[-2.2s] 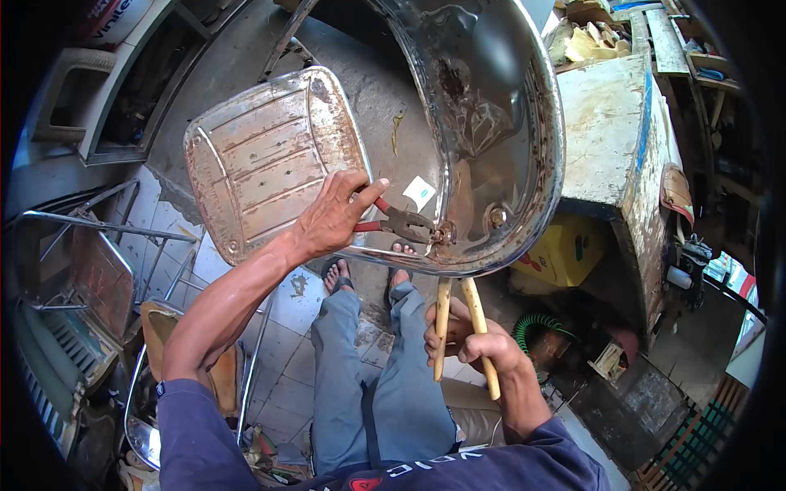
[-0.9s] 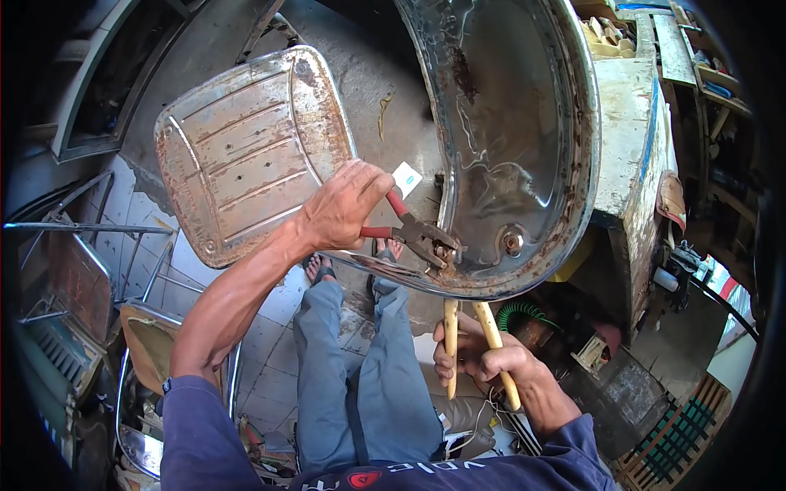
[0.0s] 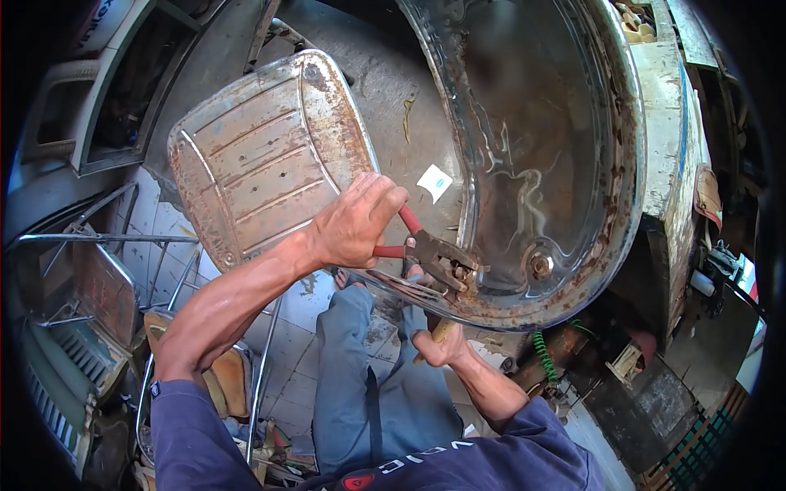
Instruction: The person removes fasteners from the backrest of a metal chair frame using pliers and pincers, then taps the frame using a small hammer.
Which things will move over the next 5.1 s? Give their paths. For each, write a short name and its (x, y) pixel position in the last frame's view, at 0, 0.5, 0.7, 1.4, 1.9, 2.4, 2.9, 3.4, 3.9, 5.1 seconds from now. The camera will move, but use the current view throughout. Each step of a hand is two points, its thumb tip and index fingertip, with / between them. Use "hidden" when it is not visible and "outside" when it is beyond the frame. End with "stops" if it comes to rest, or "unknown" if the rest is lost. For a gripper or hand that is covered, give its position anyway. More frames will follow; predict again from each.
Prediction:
red-handled pliers: (424, 248) (419, 241) (429, 239) (426, 248) (426, 245) (433, 244) (432, 248) (433, 242) (435, 237) (425, 243)
yellow-handled pincers: (440, 335) (438, 344) (470, 366) (432, 335) (436, 346) (472, 364) (426, 310) (491, 367) (493, 367) (437, 354)
left hand: (379, 234)/(404, 198) (379, 241)/(404, 188) (386, 231)/(417, 182) (402, 240)/(412, 198) (387, 247)/(409, 199) (390, 236)/(414, 195) (396, 241)/(422, 200) (395, 232)/(431, 184) (415, 216)/(436, 183) (387, 236)/(423, 191)
right hand: (422, 335)/(407, 298) (427, 375)/(414, 320) (471, 412)/(431, 358) (419, 358)/(410, 306) (422, 373)/(412, 322) (480, 413)/(435, 361) (408, 301)/(396, 291) (508, 417)/(449, 376) (512, 416)/(451, 375) (424, 383)/(414, 329)

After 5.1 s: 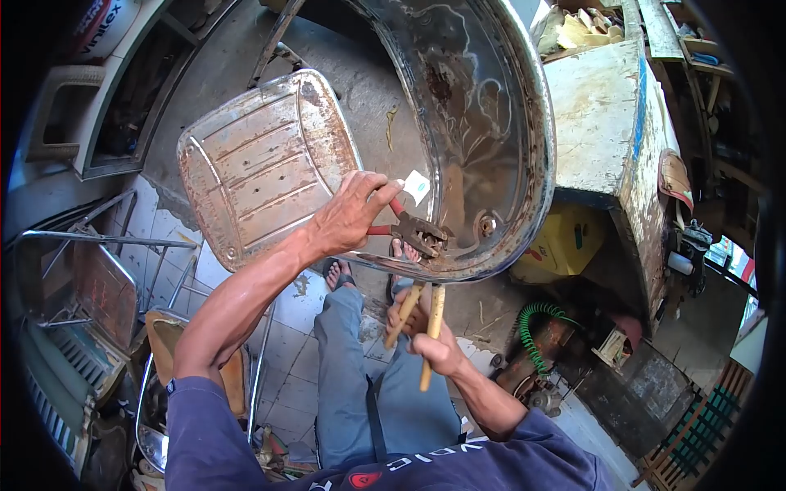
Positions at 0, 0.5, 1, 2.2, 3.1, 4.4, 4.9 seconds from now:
yellow-handled pincers: (420, 317) (457, 325) (411, 272) (423, 303) (464, 322) (461, 323) (407, 281)
left hand: (374, 224)/(401, 182) (379, 221)/(397, 186) (388, 227)/(396, 194) (379, 236)/(392, 201) (376, 231)/(398, 193) (371, 231)/(394, 198) (376, 230)/(387, 196)
right hand: (411, 343)/(399, 297) (469, 366)/(423, 331) (395, 273)/(380, 247) (416, 319)/(404, 288) (484, 364)/(431, 335) (478, 364)/(426, 331) (392, 284)/(393, 249)

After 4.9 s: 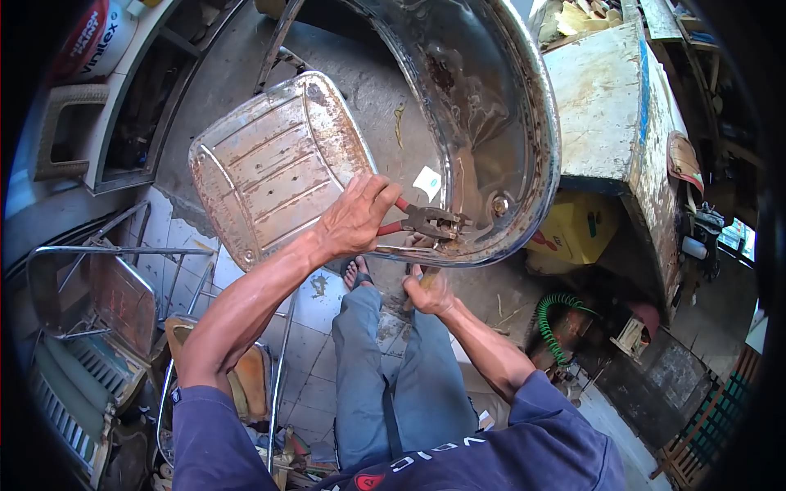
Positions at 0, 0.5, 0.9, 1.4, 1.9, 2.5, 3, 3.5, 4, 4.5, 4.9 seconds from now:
red-handled pliers: (415, 220) (422, 214) (424, 215) (417, 219) (411, 218) (408, 228) (409, 265) (381, 238) (401, 232) (409, 265) (391, 235)
yellow-handled pincers: (424, 275) (506, 304) (507, 300) (429, 283) (480, 308) (452, 292) (444, 271) (477, 301) (472, 300) (452, 266) (473, 301)
left hand: (391, 226)/(400, 191) (391, 219)/(417, 181) (399, 215)/(420, 181) (390, 222)/(406, 191) (390, 219)/(411, 181) (381, 242)/(391, 215) (392, 337)/(406, 304) (342, 281)/(352, 215) (366, 243)/(384, 204) (373, 322)/(388, 278) (357, 254)/(381, 208)
right hand: (409, 279)/(408, 244) (526, 320)/(470, 321) (532, 319)/(472, 323) (413, 285)/(404, 251) (493, 342)/(449, 315) (447, 313)/(432, 283) (432, 280)/(429, 249) (482, 335)/(447, 304) (475, 330)/(445, 298) (433, 255)/(427, 236) (485, 334)/(441, 308)

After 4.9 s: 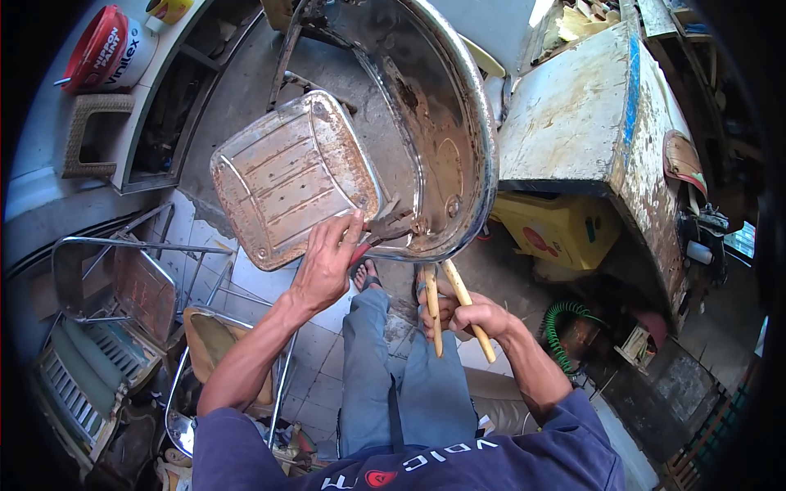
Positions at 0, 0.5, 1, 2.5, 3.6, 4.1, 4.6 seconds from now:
rusty metal folding chair: (354, 169) (354, 169) (354, 169) (354, 169) (354, 169) (354, 169) (333, 152)
red-handled pliers: (373, 234) (380, 235) (353, 277) (682, 279) (555, 368) (594, 340) (547, 360)
yellow-handled pincers: (447, 295) (444, 295) (464, 294) (672, 287) (627, 316) (583, 326) (544, 320)
left hand: (346, 251)/(362, 211) (362, 251)/(369, 216) (335, 337)/(361, 297) (682, 295)/(676, 286) (563, 390)/(550, 379) (578, 392)/(570, 365) (539, 272)/(510, 208)
right hand: (456, 325)/(420, 300) (438, 321)/(425, 286) (452, 323)/(441, 287) (663, 305)/(669, 296) (628, 335)/(627, 323) (584, 351)/(565, 347) (551, 343)/(526, 336)

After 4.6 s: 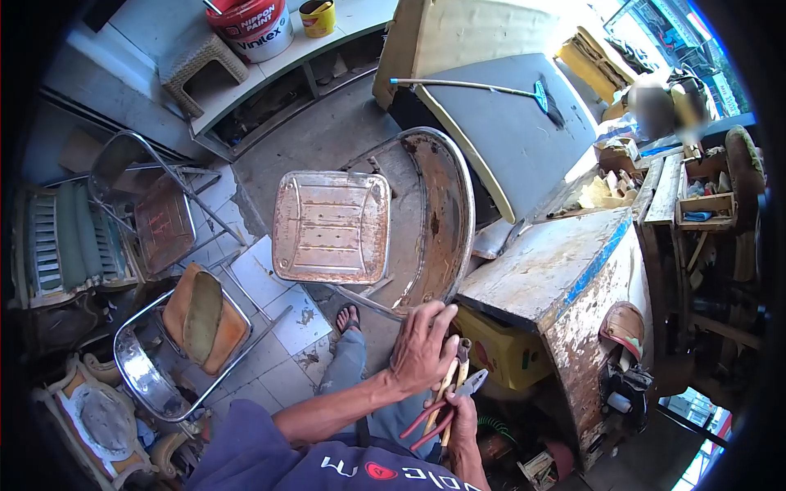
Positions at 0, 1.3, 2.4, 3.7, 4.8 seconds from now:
rusty metal folding chair: (375, 230) (341, 200) (350, 201) (350, 201) (357, 199)
red-handled pliers: (447, 405) (498, 367) (355, 277) (301, 212) (373, 226)
yellow-handled pincers: (453, 381) (502, 339) (431, 233) (427, 198) (430, 335)
left hand: (455, 341)/(451, 305) (250, 216)/(267, 196) (379, 327)/(370, 297) (298, 241)/(308, 222) (339, 241)/(368, 211)
right hand: (453, 394)/(439, 387) (497, 360)/(490, 356) (448, 236)/(448, 231) (448, 221)/(440, 212) (411, 364)/(419, 339)

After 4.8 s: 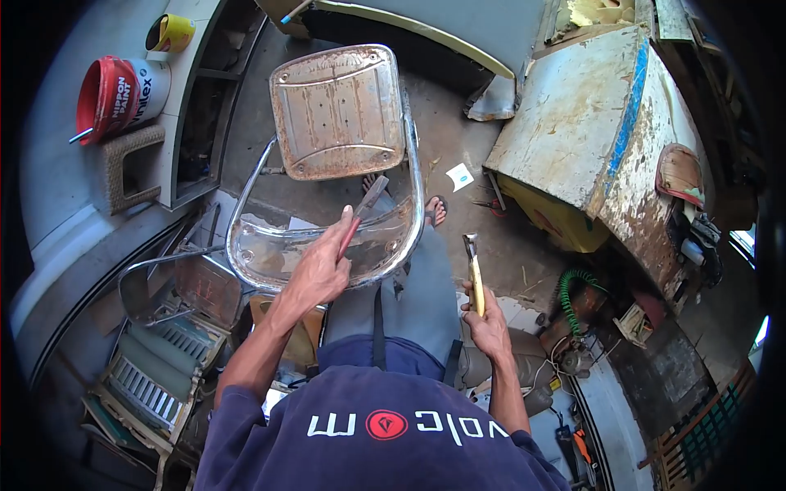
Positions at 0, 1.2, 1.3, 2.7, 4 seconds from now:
rusty metal folding chair: (334, 166) (360, 165) (360, 164) (356, 160) (342, 208)
red-handled pliers: (357, 217) (397, 199) (399, 200) (391, 192) (467, 280)
yellow-handled pincers: (475, 276) (383, 242) (379, 240) (380, 234) (470, 248)
left hand: (336, 257)/(343, 205) (388, 242)/(390, 206) (390, 241)/(392, 203) (381, 233)/(385, 204) (333, 334)/(314, 329)
right hand: (468, 315)/(467, 285) (370, 277)/(389, 252) (365, 274)/(386, 248) (368, 266)/(387, 238) (454, 269)/(463, 252)

